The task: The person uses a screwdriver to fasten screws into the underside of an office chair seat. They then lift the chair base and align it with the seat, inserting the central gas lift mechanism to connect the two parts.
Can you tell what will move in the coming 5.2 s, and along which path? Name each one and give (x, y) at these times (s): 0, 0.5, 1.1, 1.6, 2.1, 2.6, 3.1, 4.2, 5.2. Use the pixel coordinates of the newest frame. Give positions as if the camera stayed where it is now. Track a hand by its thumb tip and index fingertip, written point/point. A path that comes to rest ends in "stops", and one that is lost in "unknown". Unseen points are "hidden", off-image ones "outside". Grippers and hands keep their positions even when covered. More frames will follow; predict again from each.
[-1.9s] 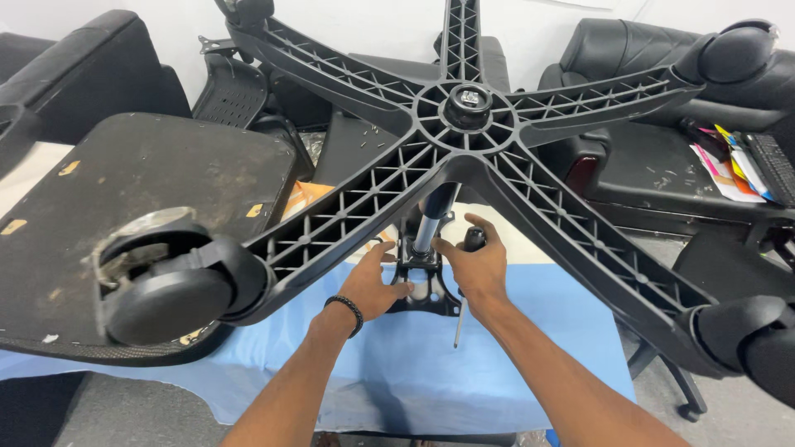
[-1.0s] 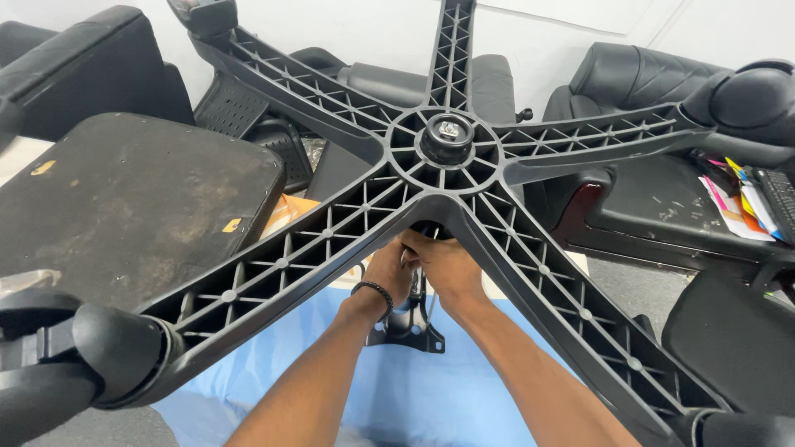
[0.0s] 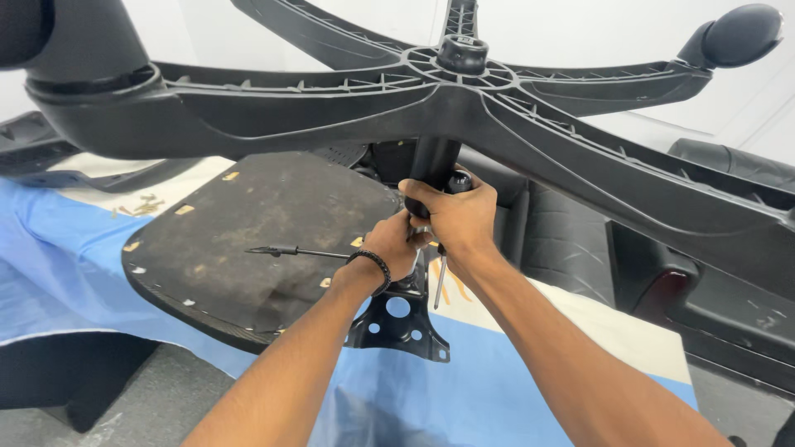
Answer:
black five-spoke chair base with gas lift and mounting plate: (435, 161) (340, 136) (330, 141) (330, 147) (355, 131) (377, 140) (372, 145) (364, 120) (354, 133)
black-handled screwdriver: (451, 238) (347, 204) (337, 194) (340, 189) (368, 184) (383, 233) (361, 243) (355, 210) (395, 263)
left hand: (423, 235)/(424, 228) (343, 206)/(343, 203) (336, 198)/(330, 202) (323, 194)/(324, 183) (249, 263)/(240, 231) (226, 265)/(250, 267) (248, 291)/(254, 246) (323, 312)/(358, 269) (289, 218)/(294, 185)
right hand: (405, 184)/(417, 188) (303, 155)/(321, 161) (296, 156)/(311, 155) (300, 158)/(312, 149) (337, 159)/(347, 154) (366, 176)/(396, 172) (351, 183)/(369, 190) (327, 152)/(343, 166) (358, 252)/(363, 238)

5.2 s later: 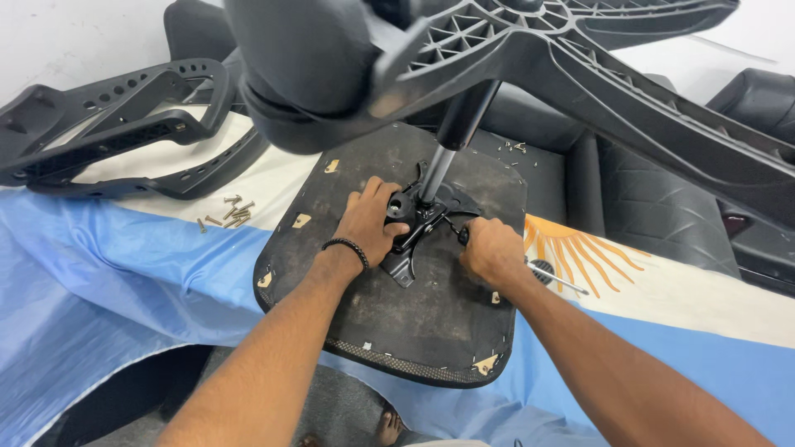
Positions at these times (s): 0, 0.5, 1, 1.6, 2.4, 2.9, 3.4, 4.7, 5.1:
black five-spoke chair base with gas lift and mounting plate: (465, 118) (448, 112) (451, 117) (468, 120) (473, 104) (476, 111) (475, 109) (477, 104) (474, 102)
black-handled screwdriver: (515, 261) (521, 242) (519, 240) (516, 237) hidden hidden hidden hidden hidden
left hand: (406, 229)/(401, 188) (415, 238)/(395, 199) (446, 252)/(423, 212) (454, 260)/(433, 214) (373, 289)/(372, 256) (373, 298)/(363, 254) (371, 300)/(361, 253) stops
right hand: (470, 252)/(469, 234) (472, 230)/(475, 227) (480, 218)/(482, 207) (478, 237)/(486, 208) (413, 231)/(441, 206) (407, 231)/(446, 203) (405, 227)/(442, 203) stops

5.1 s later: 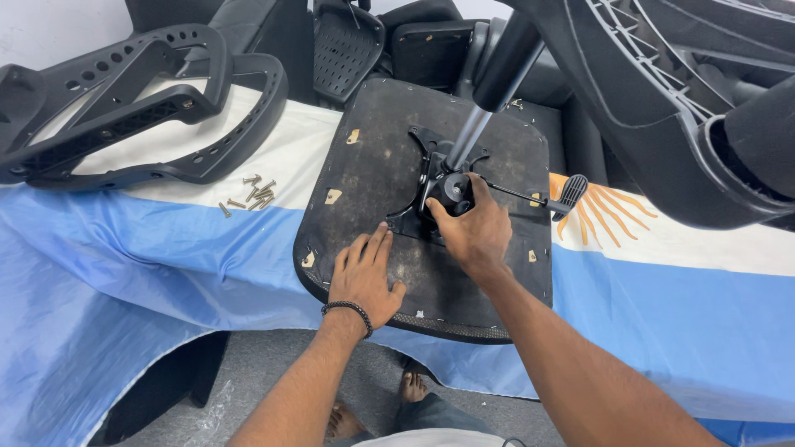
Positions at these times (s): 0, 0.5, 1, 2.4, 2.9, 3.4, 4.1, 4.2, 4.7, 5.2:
black five-spoke chair base with gas lift and mounting plate: (506, 68) (505, 73) (510, 73) (477, 86) (473, 81) stops
left hand: (399, 286)/(385, 233) (396, 286)/(388, 234) (396, 285)/(389, 233) (382, 290)/(380, 227) (385, 287)/(377, 225) (383, 288)/(378, 227) (392, 290)/(380, 229) (393, 290)/(381, 229) (385, 291)/(377, 226) (380, 291)/(379, 228)
right hand: (431, 206)/(469, 178) (432, 209)/(468, 180) (430, 225)/(477, 180) (477, 282)/(476, 243) (476, 281)/(483, 230) (466, 280)/(472, 234) (468, 276)/(471, 234) (468, 276)/(471, 234) (467, 273)/(478, 228) (467, 276)/(474, 233)

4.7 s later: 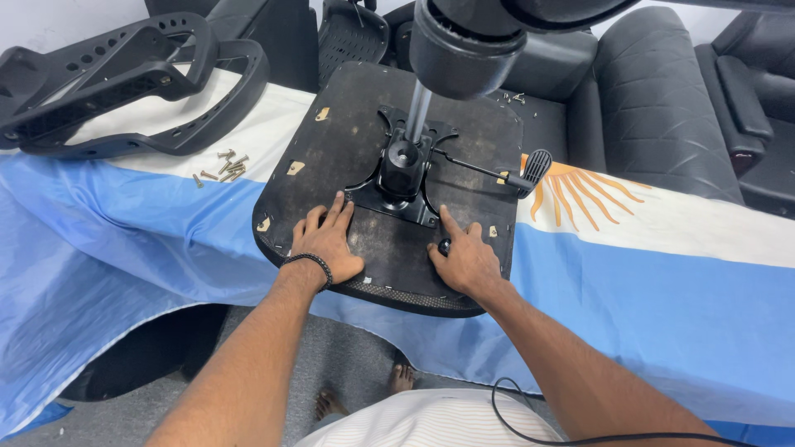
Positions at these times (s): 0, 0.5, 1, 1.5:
right hand: (431, 247)/(444, 205) (431, 251)/(440, 210) (433, 250)/(441, 212) (430, 254)/(468, 202)

